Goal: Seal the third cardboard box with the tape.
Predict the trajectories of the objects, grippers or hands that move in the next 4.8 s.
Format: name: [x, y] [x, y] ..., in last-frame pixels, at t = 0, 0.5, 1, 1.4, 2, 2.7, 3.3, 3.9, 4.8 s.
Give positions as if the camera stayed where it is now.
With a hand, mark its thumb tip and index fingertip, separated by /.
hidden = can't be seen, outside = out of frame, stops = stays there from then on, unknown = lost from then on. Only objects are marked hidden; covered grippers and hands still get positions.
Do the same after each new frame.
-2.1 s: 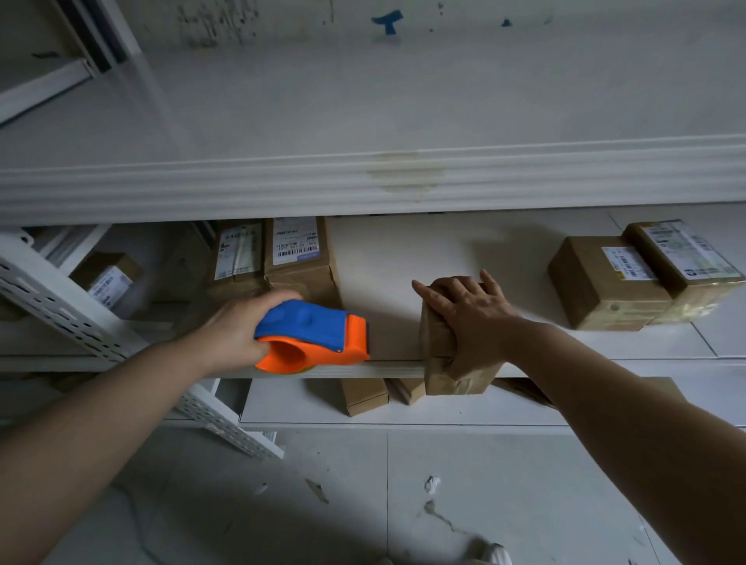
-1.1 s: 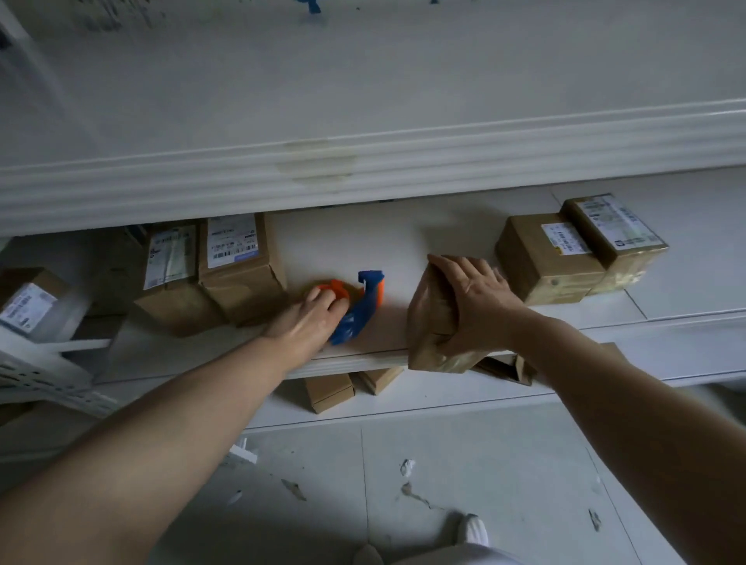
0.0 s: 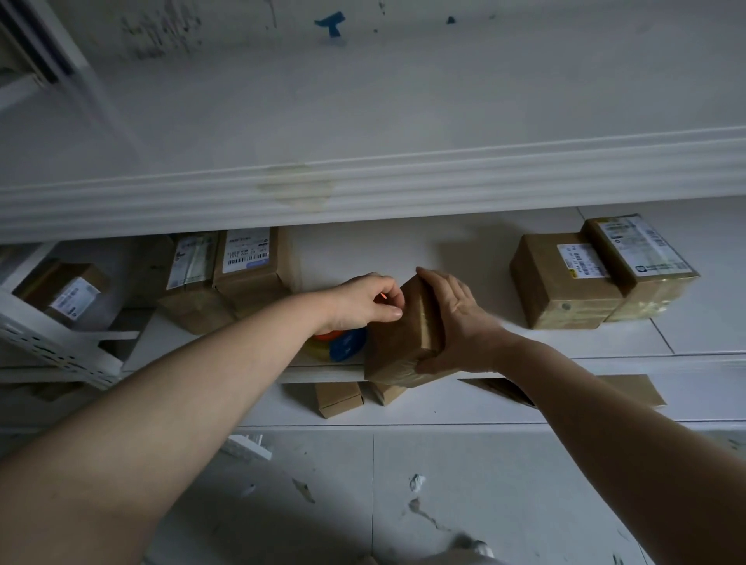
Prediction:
small cardboard box with white label: [408, 333] [411, 332] [409, 335] [415, 334] [413, 333] [408, 332] [414, 334] [419, 331] [430, 322]
left hand: [402, 310]/[404, 309] [395, 296]/[410, 292] [408, 301]/[404, 307] [394, 312]/[401, 302] [407, 303]/[406, 307] [380, 318]/[392, 310] [382, 284]/[385, 318] [395, 340]/[381, 331] [413, 287]/[408, 301]
right hand: [412, 368]/[418, 266] [421, 361]/[425, 264] [414, 363]/[417, 263] [422, 361]/[428, 262] [419, 357]/[423, 259] [419, 359]/[416, 259] [431, 360]/[435, 262] [432, 358]/[437, 262] [425, 346]/[433, 248]

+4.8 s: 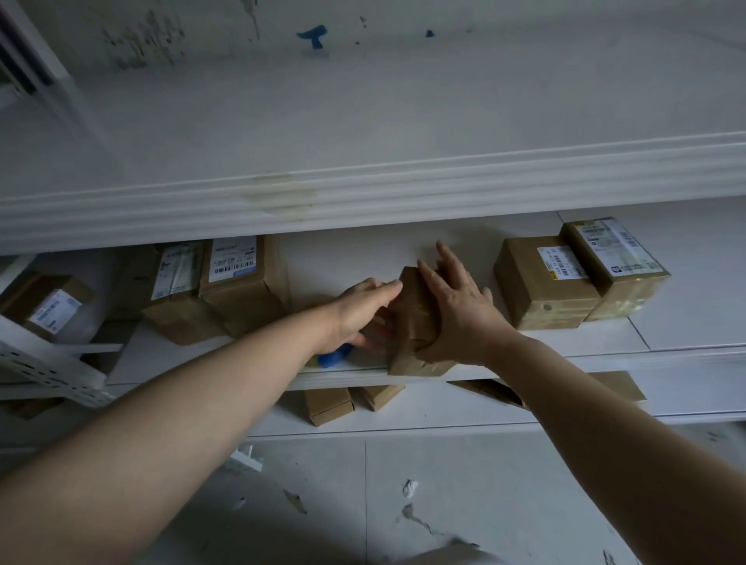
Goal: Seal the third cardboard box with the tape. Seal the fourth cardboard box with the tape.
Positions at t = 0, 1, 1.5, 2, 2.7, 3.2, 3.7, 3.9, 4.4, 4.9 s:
small cardboard box with white label: [417, 326] [402, 332] [415, 350] [434, 322] [427, 306] [448, 301] [461, 286] [464, 279] [432, 291] [457, 260]
left hand: [400, 293]/[396, 306] [362, 309]/[365, 309] [388, 332]/[379, 344] [415, 301]/[397, 316] [385, 328]/[381, 297] [429, 311]/[407, 289] [441, 324]/[417, 291] [443, 310]/[427, 279] [428, 335]/[413, 312] [398, 317]/[400, 304]
right hand: [413, 350]/[419, 254] [415, 315]/[416, 335] [483, 346]/[454, 321] [479, 298]/[469, 315] [452, 314]/[457, 282] [486, 317]/[470, 277] [501, 323]/[472, 288] [493, 317]/[472, 276] [475, 304]/[455, 271] [458, 288]/[438, 268]

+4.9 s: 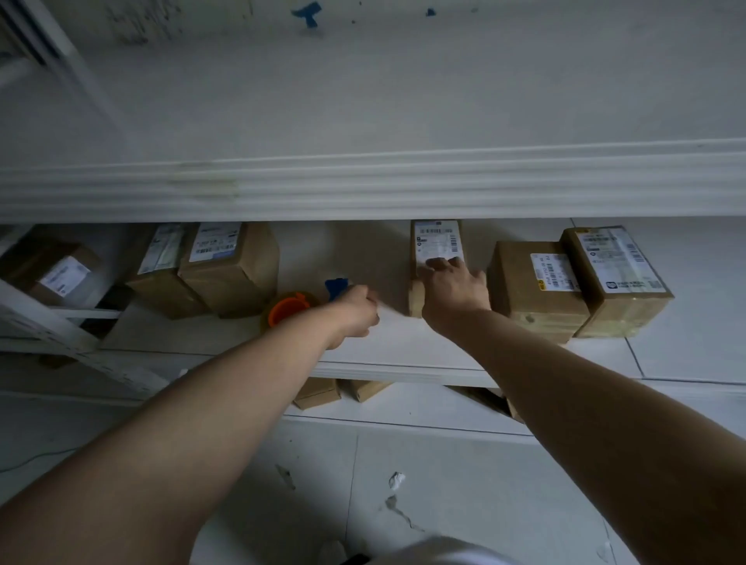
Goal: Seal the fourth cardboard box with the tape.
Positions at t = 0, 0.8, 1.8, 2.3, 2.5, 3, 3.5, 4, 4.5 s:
orange and blue tape dispenser: [301, 310] [310, 314] [396, 303] stops
small cardboard box with white label: [437, 262] [455, 267] stops
larger cardboard box with a hole and yellow tape: [228, 267] [228, 267] [228, 267] [235, 271] [242, 273] [289, 298] [294, 301] [286, 305] [283, 305]
left hand: [372, 315]/[378, 301] [233, 303]/[250, 293] [297, 293]/[310, 286] [185, 275]/[190, 248] [198, 266]/[200, 251] [245, 297]/[245, 281] [278, 296]/[261, 281] [240, 308]/[232, 303] [230, 301]/[225, 297]
right hand: [434, 291]/[418, 268] [283, 343]/[289, 320] [355, 308]/[361, 302] [261, 284]/[251, 258] [262, 277]/[248, 248] [298, 292]/[312, 288] [292, 316]/[314, 303] [300, 325]/[315, 309] [304, 316]/[310, 302]

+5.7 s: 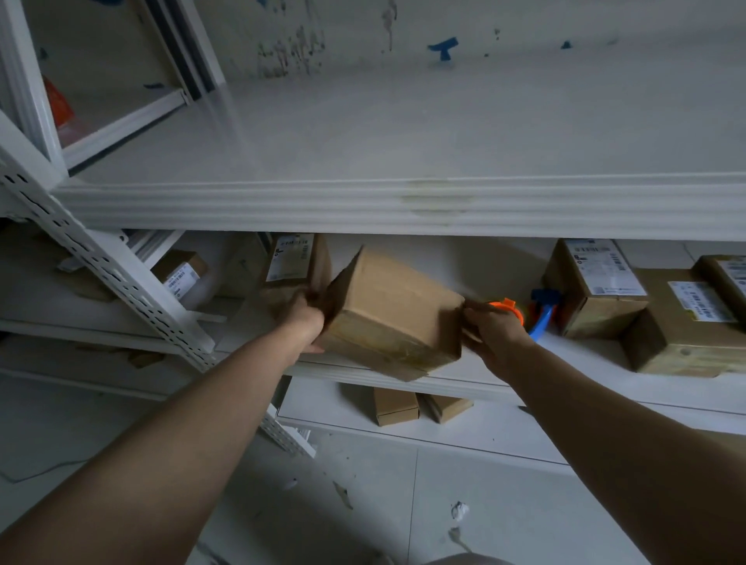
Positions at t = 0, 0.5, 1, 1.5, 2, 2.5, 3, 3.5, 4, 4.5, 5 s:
larger cardboard box with a hole and yellow tape: [390, 315] [390, 328] [386, 333] [407, 318] [402, 319] [397, 313] [392, 308] [385, 318] [380, 313] [396, 305] [404, 307]
left hand: [318, 307]/[317, 295] [321, 315]/[336, 338] [334, 309]/[340, 348] [363, 272]/[373, 300] [389, 286]/[372, 285] [384, 271]/[356, 257] [390, 298]/[361, 254] [377, 284]/[343, 239] [368, 273]/[349, 258] [375, 265]/[363, 260] [389, 274]/[372, 257]
right hand: [465, 314]/[456, 304] [458, 294]/[452, 287] [434, 304]/[444, 316] [459, 301]/[450, 310] [440, 293]/[442, 306] [431, 284]/[435, 303] [427, 287]/[435, 299] [436, 325]/[423, 311] [445, 326]/[411, 303] [453, 314]/[426, 280] [470, 313]/[451, 296]

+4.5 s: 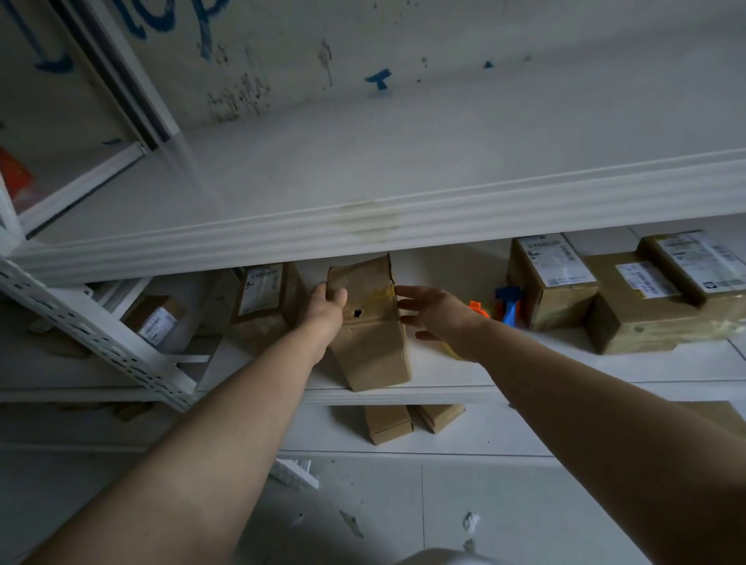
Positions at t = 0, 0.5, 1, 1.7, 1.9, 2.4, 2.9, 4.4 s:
orange and blue tape dispenser: [491, 312] [491, 312] [491, 312] [486, 324] [492, 342] [453, 423] [298, 441] [271, 412]
left hand: [342, 285]/[332, 282] [354, 293]/[338, 279] [473, 325]/[472, 318] [505, 347]/[475, 322] [495, 345]/[471, 319] [468, 411]/[438, 391] [273, 485]/[293, 416] [241, 449]/[272, 361]
right hand: [419, 323]/[391, 294] [437, 320]/[418, 306] [544, 331]/[526, 322] [565, 333]/[553, 327] [549, 344]/[535, 340] [544, 379]/[512, 375] [416, 416]/[397, 415] [342, 379]/[333, 387]

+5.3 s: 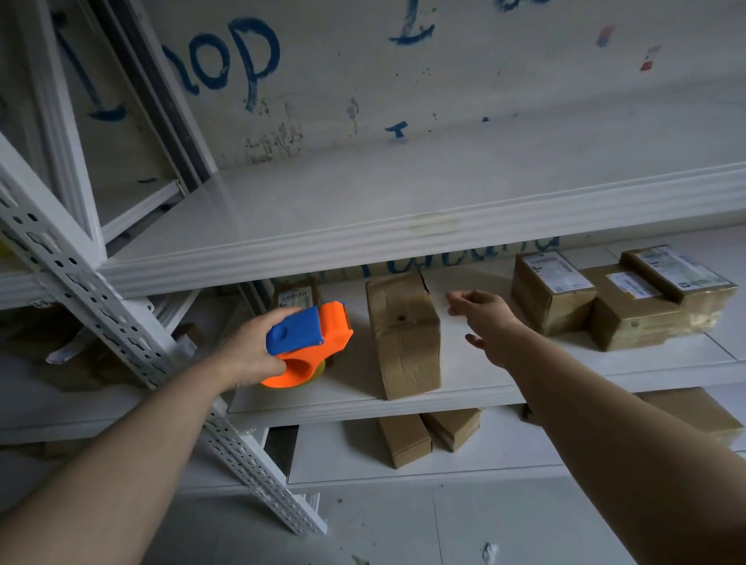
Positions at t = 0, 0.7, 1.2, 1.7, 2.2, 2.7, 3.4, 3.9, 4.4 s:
orange and blue tape dispenser: [305, 343] [316, 329] [319, 334] [328, 346] [337, 347] [333, 351] [456, 330] [442, 326] [346, 341]
larger cardboard box with a hole and yellow tape: [404, 333] [404, 333] [404, 333] [404, 333] [404, 333] [397, 332] [450, 355] [455, 358] [451, 348]
left hand: [279, 368]/[307, 318] [293, 351]/[317, 300] [294, 355]/[321, 305] [308, 370]/[329, 319] [319, 374]/[333, 321] [317, 377]/[330, 324] [443, 331]/[467, 283] [409, 330]/[420, 284] [315, 353]/[330, 310]
right hand: [450, 291]/[447, 300] [450, 286]/[449, 297] [449, 296]/[449, 304] [437, 309]/[447, 308] [431, 307]/[425, 292] [404, 343]/[398, 285] [486, 369]/[502, 294] [486, 368]/[490, 301] [496, 370]/[485, 308]

